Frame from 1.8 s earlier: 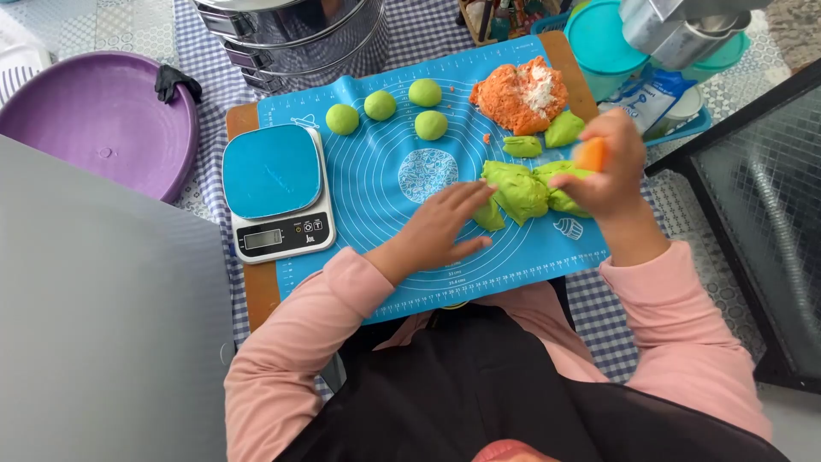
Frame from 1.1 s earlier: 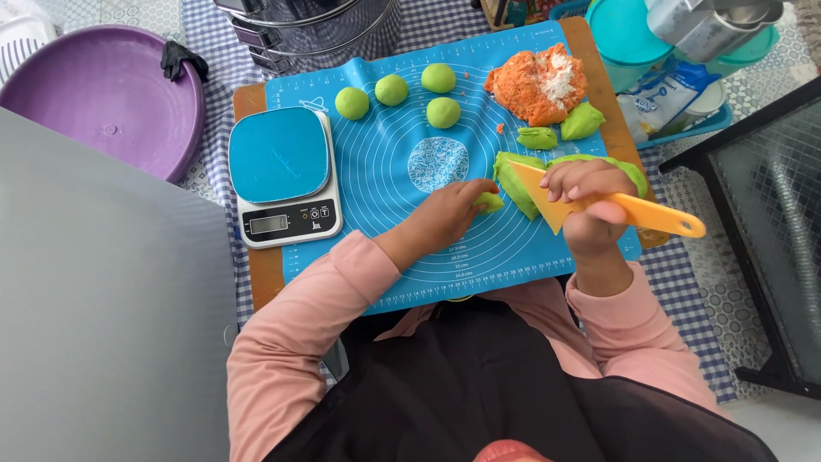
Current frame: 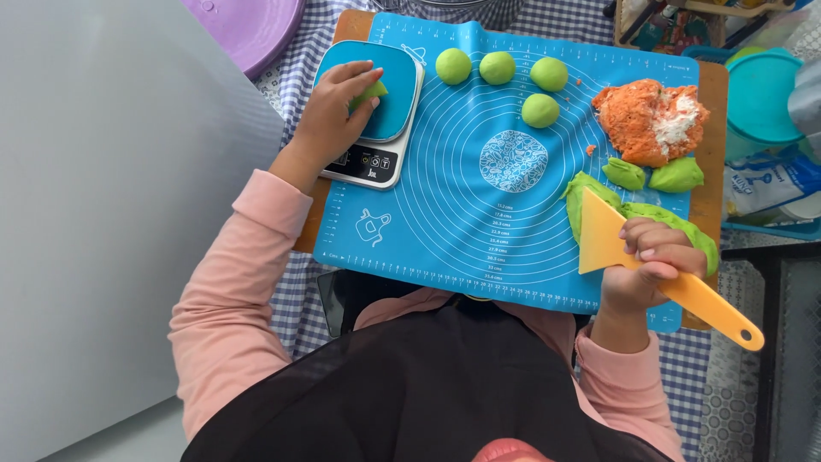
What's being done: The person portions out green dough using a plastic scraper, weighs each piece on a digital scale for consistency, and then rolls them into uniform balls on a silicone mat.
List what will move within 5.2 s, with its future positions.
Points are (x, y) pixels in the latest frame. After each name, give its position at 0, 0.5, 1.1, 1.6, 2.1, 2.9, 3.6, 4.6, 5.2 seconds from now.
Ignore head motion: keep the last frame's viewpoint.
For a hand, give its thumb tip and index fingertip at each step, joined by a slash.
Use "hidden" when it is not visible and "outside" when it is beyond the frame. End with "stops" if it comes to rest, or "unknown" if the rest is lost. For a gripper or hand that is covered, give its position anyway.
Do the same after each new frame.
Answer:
orange plastic dough scraper: (659, 266) (631, 262) (730, 286) (674, 252) (627, 230) (620, 230) (615, 231) (611, 232) (600, 231)
small green dough piece: hidden hidden hidden (570, 205) (557, 212) (342, 70) (334, 83) (337, 78) (442, 140)
left hand: (375, 98)/(380, 69) (527, 186)/(546, 145) (587, 199)/(593, 174) (575, 218)/(576, 202) (553, 219)/(563, 213) (341, 64)/(329, 65) (326, 60)/(316, 72) (335, 72)/(334, 50) (448, 148)/(457, 129)
right hand: (663, 273)/(654, 256) (640, 279)/(598, 240) (785, 307)/(705, 277) (713, 250)/(643, 237) (630, 207)/(597, 224) (597, 201)/(591, 222) (591, 204)/(586, 218) (588, 207)/(581, 219) (571, 206)/(569, 229)

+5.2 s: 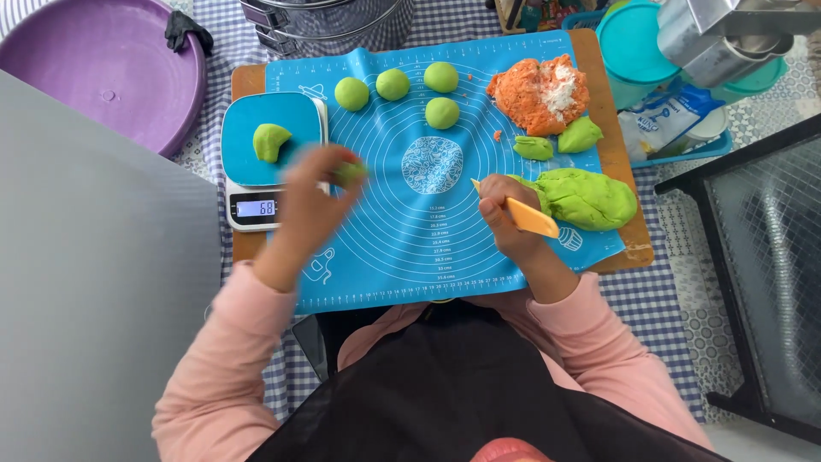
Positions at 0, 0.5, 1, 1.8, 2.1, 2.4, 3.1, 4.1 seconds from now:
orange plastic dough scraper: (516, 210) (572, 214) (523, 216) (522, 211) (521, 209) (523, 212) (521, 214) (656, 242)
small green dough piece: (349, 171) (468, 214) (459, 211) (339, 140) (240, 141) (232, 148) (232, 148) hidden
left hand: (359, 175)/(359, 157) (480, 214)/(484, 208) (464, 218)/(463, 210) (347, 145)/(339, 125) (247, 134)/(225, 125) (206, 125)/(208, 135) (201, 127)/(202, 132) (270, 146)/(259, 115)
right hand: (483, 196)/(490, 217) (571, 188)/(549, 209) (507, 193)/(501, 217) (498, 188)/(496, 209) (494, 186)/(504, 209) (497, 189)/(507, 210) (496, 193)/(504, 212) (652, 240)/(627, 230)

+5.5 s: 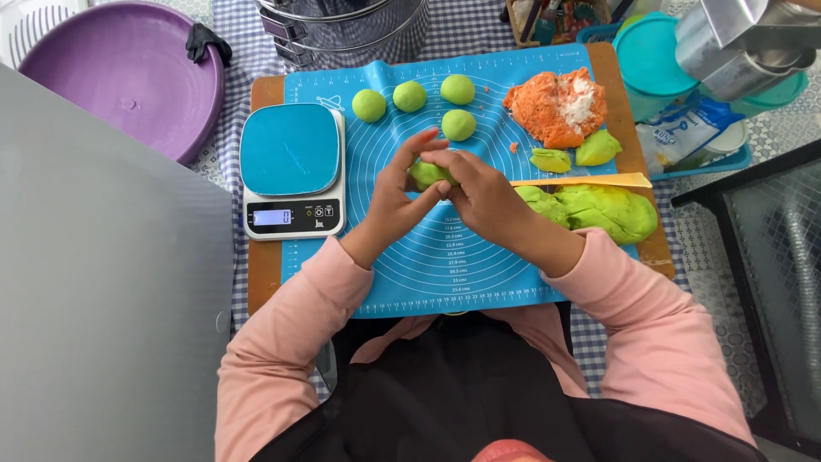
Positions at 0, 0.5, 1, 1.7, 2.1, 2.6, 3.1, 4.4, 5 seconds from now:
green dough portion: (431, 175) (437, 168) (435, 177) (439, 169) (445, 170) (426, 165) (426, 165) (421, 158) (405, 155)
left hand: (447, 184)/(431, 130) (436, 173)/(438, 138) (424, 183)/(451, 147) (434, 199)/(436, 134) (457, 186)/(445, 132) (422, 165)/(436, 133) (439, 171)/(439, 138) (409, 153)/(428, 139) (400, 167)/(411, 131)
right hand: (433, 184)/(423, 155) (470, 176)/(431, 157) (443, 181)/(429, 170) (439, 182)/(438, 152) (450, 166)/(443, 158) (437, 192)/(442, 138) (439, 183)/(439, 136) stops

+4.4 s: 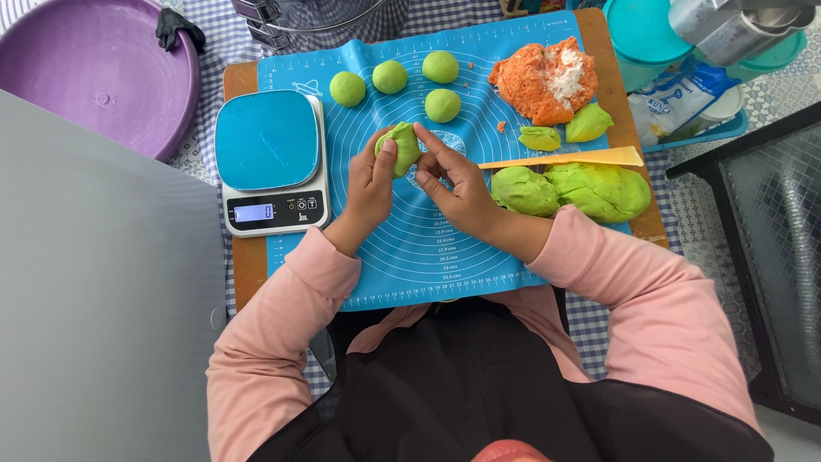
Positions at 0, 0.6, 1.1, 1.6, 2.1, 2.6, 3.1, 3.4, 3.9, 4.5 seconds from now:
green dough portion: (399, 148) (383, 145) (399, 159) (394, 160) (406, 157) (407, 167) (405, 168) (405, 176) (410, 177) (392, 170)
left hand: (387, 143)/(405, 126) (378, 157)/(388, 119) (395, 152)/(408, 132) (393, 147)/(403, 133) (416, 172)/(417, 126) (400, 140)/(422, 141) (406, 143)/(425, 149) (399, 140)/(429, 165) (411, 152)/(432, 161) (375, 132)/(398, 150)
right hand: (419, 174)/(418, 126) (418, 170)/(418, 128) (415, 170)/(413, 131) (411, 176)/(411, 135) (405, 181)/(406, 136) (402, 188)/(414, 138) (410, 174)/(425, 124) (409, 189)/(427, 125) (415, 184)/(426, 125) (405, 186)/(411, 146)

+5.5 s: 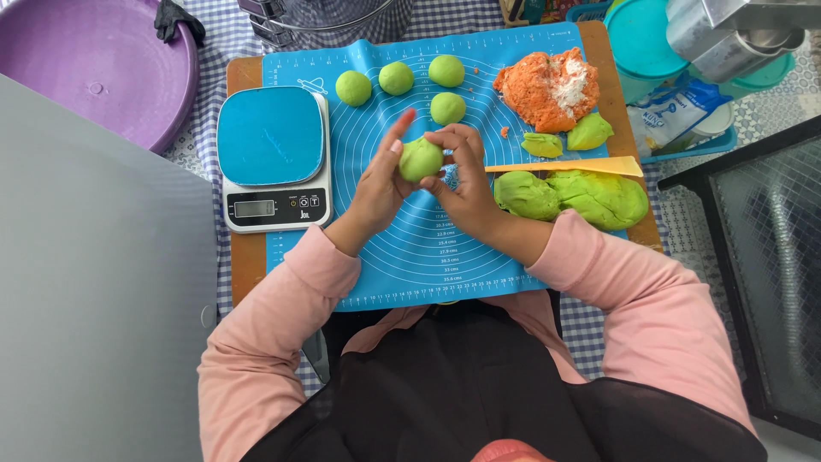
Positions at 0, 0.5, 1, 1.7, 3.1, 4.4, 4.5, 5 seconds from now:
green dough portion: (419, 159) (425, 165) (419, 170) (400, 165) (398, 169) (406, 180) (406, 178) (408, 172)
left hand: (399, 146)/(410, 111) (409, 143)/(424, 147) (403, 143)/(435, 128) (420, 150)/(420, 149) (417, 149)/(416, 151) (430, 167)/(448, 173) (427, 160)/(443, 171) (403, 132)/(422, 164)
right hand: (420, 179)/(427, 137) (425, 183)/(425, 142) (431, 177)/(417, 147) (427, 184)/(438, 186) (418, 192)/(426, 192) (419, 176)/(441, 150) (417, 175)/(438, 147) (418, 186)/(417, 160)

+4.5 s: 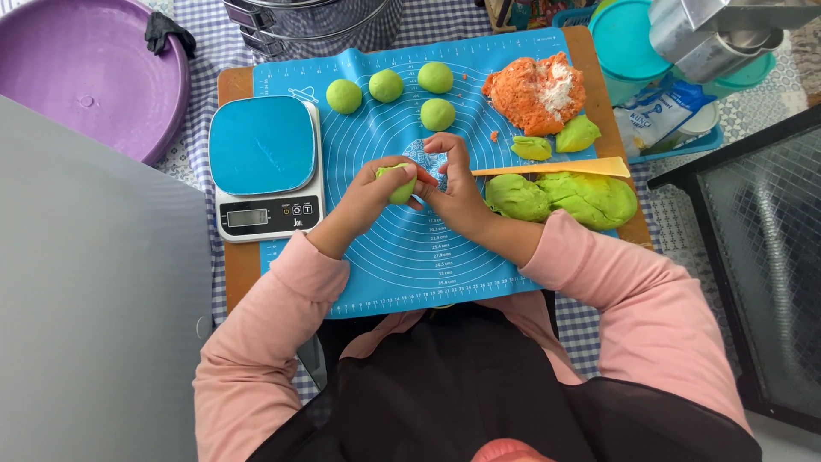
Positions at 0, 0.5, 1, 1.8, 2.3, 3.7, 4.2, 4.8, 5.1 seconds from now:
green dough portion: (396, 184) (398, 178) (406, 167) (418, 162) (407, 179) (414, 185) (417, 228) (433, 230) (408, 208)
left hand: (416, 165)/(432, 176) (391, 139)/(411, 170) (396, 154)/(420, 137) (405, 160)/(398, 122) (398, 149)/(420, 153) (362, 133)/(363, 114) (369, 135)/(364, 114) (381, 140)/(375, 114) (368, 133)/(368, 112)
right hand: (407, 180)/(427, 153) (408, 191)/(406, 166) (415, 179)/(405, 144) (435, 166)/(427, 129) (410, 187)/(428, 138) (403, 185)/(402, 179) (383, 237)/(405, 235) (402, 234)/(426, 236) (374, 217)/(395, 215)

